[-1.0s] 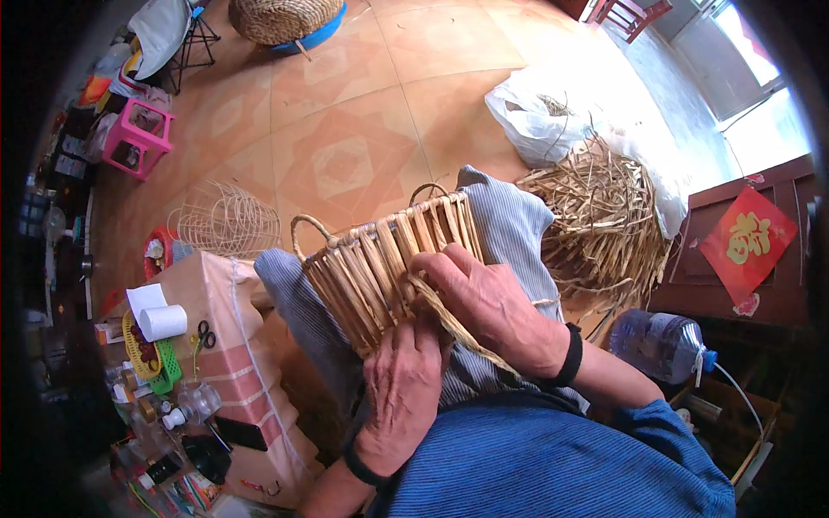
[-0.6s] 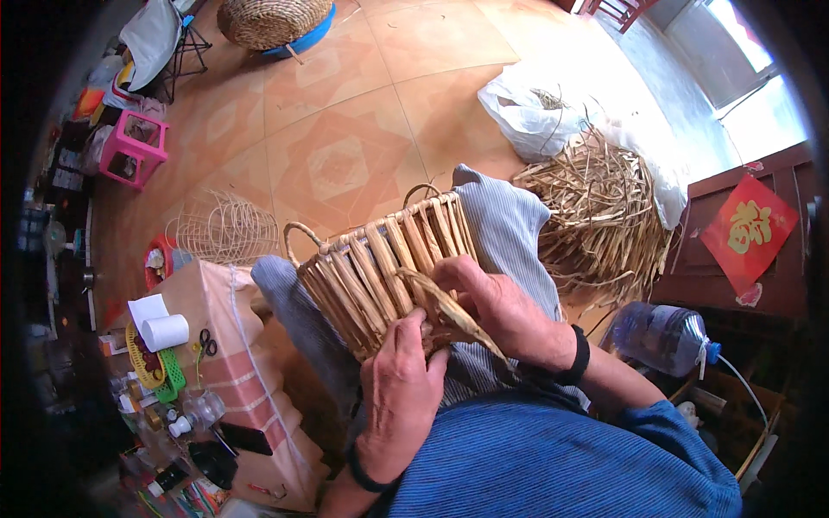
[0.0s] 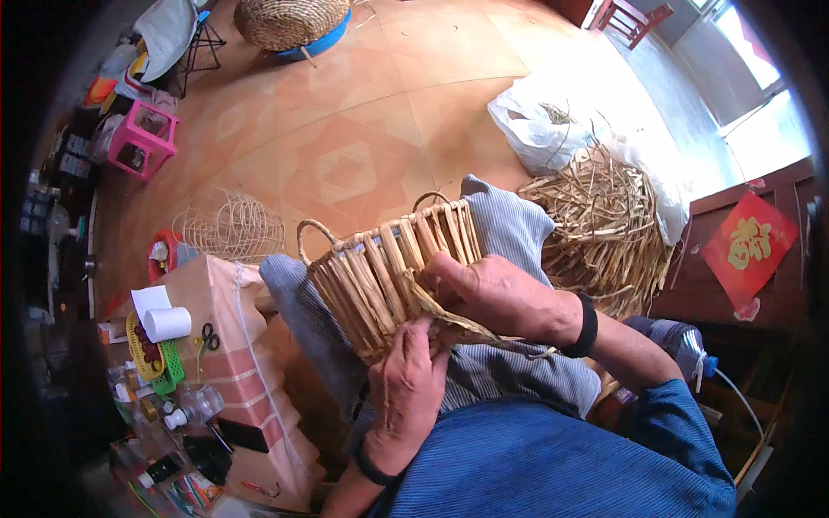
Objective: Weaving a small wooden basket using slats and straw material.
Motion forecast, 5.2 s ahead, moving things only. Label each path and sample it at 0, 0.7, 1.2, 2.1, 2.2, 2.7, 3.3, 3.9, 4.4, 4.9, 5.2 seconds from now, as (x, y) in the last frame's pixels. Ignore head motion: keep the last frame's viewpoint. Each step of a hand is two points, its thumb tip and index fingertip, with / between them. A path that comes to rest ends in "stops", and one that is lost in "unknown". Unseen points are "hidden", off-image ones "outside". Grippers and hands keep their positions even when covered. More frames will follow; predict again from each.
long straw weaving strand: (443, 315) (426, 317) (448, 314) (354, 337) (378, 317) (494, 301) (440, 331) (449, 332) (535, 297) stops
long straw weaving strand: (508, 346) (508, 346) (508, 346) (508, 346) (508, 346) (508, 346) (508, 346) (442, 351) (476, 350) (497, 260) (425, 259)
left hand: (442, 347)/(428, 315) (443, 347)/(431, 324) (439, 346)/(425, 322) (415, 359)/(401, 337) (412, 361)/(397, 332) (404, 371)/(384, 331) (392, 353)/(383, 331) (392, 343)/(401, 326) (419, 357)/(418, 330) (424, 345)/(412, 322) (418, 356)/(412, 317)
right hand: (440, 309)/(440, 283) (464, 336)/(463, 318) (465, 311)/(468, 300) (465, 328)/(466, 319) (489, 307)/(487, 306) (581, 240)/(585, 252) (447, 351)/(456, 326) (466, 354)/(466, 330) (512, 364)/(513, 354) (449, 300)/(444, 302) (408, 281)/(408, 266)

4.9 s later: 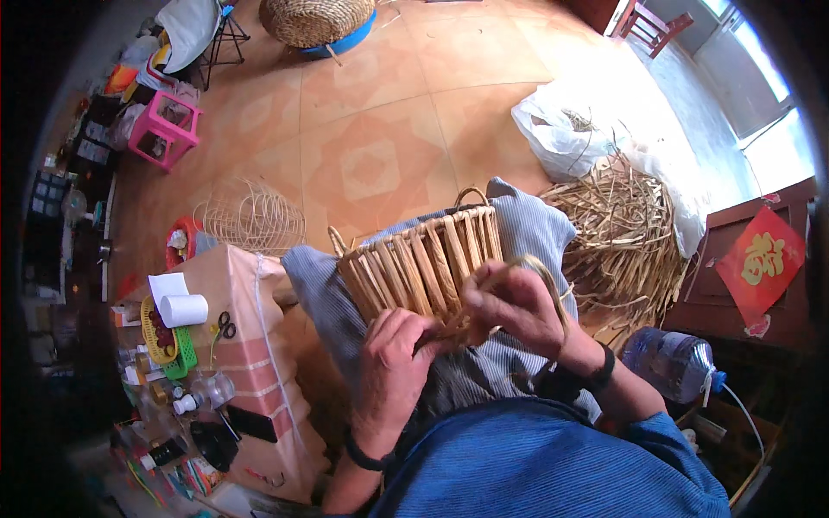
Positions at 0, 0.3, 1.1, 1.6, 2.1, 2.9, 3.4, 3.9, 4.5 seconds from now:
long straw weaving strand: (556, 299) (556, 299) (556, 299) (556, 299) (556, 299) (556, 299) (556, 299) (498, 340) (517, 305)
long straw weaving strand: (521, 262) (452, 258) (381, 356) (340, 323) (377, 341) (484, 295) (527, 283) (523, 307) (523, 307)
left hand: (443, 343)/(433, 320) (436, 354)/(434, 315) (451, 340)/(445, 317) (451, 348)/(443, 327) (444, 354)/(438, 329) (427, 356)/(429, 331) (444, 345)/(453, 321) (447, 349)/(452, 326) (455, 341)/(448, 329)
right hand: (472, 300)/(466, 301) (433, 279)/(433, 264) (446, 315)/(413, 250) (462, 335)/(448, 300) (467, 329)/(474, 306) (510, 294)/(518, 301) (582, 266)/(560, 276) (514, 364)/(519, 359) (520, 309)/(531, 299)

